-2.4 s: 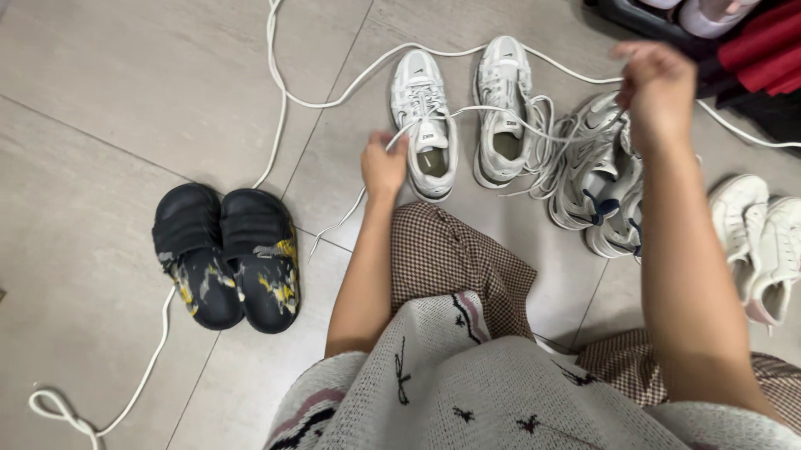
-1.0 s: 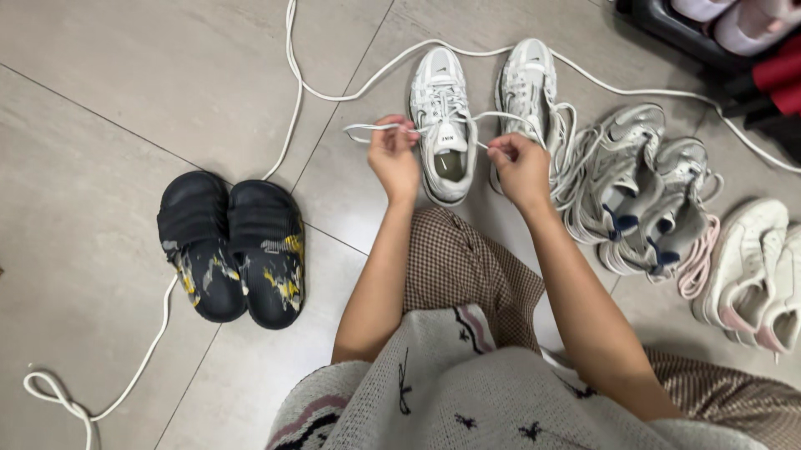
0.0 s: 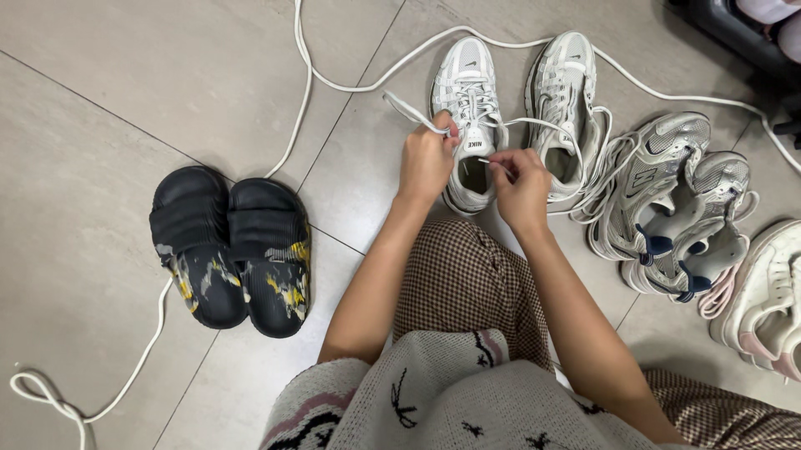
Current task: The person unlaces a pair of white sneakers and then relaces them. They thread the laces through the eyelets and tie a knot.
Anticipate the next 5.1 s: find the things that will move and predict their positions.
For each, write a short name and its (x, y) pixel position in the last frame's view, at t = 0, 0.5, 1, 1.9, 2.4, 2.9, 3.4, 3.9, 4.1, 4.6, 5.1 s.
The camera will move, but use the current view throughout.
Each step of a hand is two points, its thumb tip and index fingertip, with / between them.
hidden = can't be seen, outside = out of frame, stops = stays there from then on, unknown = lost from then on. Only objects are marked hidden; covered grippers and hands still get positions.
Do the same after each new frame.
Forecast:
white shoelace: (469, 125) (471, 126) (473, 126) (472, 149) (484, 178) (502, 142) (516, 148) (512, 126) (508, 121) (471, 114) (475, 113)
left hand: (453, 139)/(451, 134) (457, 139)/(453, 136) (466, 154)/(457, 137) (455, 149)/(443, 147) (451, 153)/(440, 153) (482, 172)/(500, 149) (486, 171)/(491, 163) (538, 149)/(543, 137) (507, 157)/(500, 147) (441, 119)/(442, 112) (446, 121)/(445, 124)
right hand: (494, 164)/(495, 159) (488, 169)/(488, 162) (486, 168)/(488, 161) (509, 201)/(519, 198) (573, 296)/(585, 295) (486, 173)/(486, 162) (499, 204)/(503, 191) (537, 209)/(532, 210) (562, 169)/(549, 169) (457, 122)/(468, 117) (463, 136)/(461, 132)

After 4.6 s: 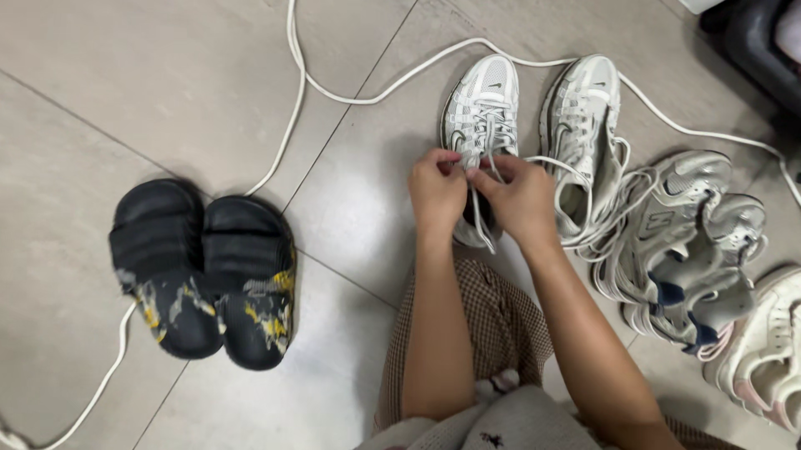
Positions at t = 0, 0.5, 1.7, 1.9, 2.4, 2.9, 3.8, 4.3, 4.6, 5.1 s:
white shoelace: (489, 160) (493, 159) (491, 159) (492, 161) (488, 145) (481, 143) (467, 136) (473, 134) (464, 133) (483, 141)
left hand: (455, 161)/(456, 153) (462, 166)/(459, 168) (461, 170)/(464, 171) (462, 167)/(463, 169) (452, 158)/(450, 155) (457, 156)/(441, 144) (391, 143)/(412, 144) (445, 140)/(443, 138) (384, 138)/(387, 134) (448, 145)/(446, 146)
right hand: (475, 171)/(486, 163) (478, 181)/(475, 175) (476, 180)/(478, 179) (478, 179)/(480, 179) (479, 182)/(489, 174) (498, 177)/(495, 167) (479, 177)/(483, 174) (472, 195)/(483, 175) stops

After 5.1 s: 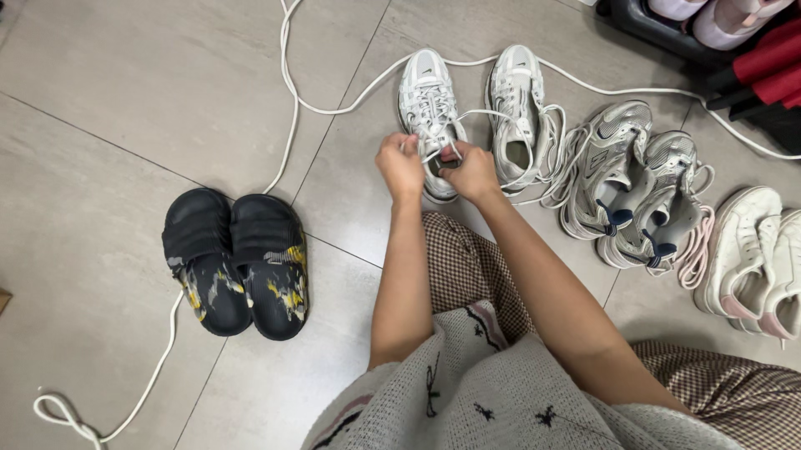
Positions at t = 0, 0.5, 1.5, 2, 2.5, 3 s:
white shoelace: (438, 130) (425, 126) (455, 103) (443, 114) (449, 128) (438, 120)
left hand: (411, 139)/(410, 140) (362, 150)/(372, 149) (437, 79)/(446, 88) (436, 107)/(458, 104) (291, 142)/(306, 134) (279, 165)/(289, 159)
right hand: (440, 174)/(446, 157) (440, 172)/(445, 156) (465, 54)/(456, 51) (464, 135)/(441, 138) (634, 94)/(615, 108) (611, 91)/(599, 92)

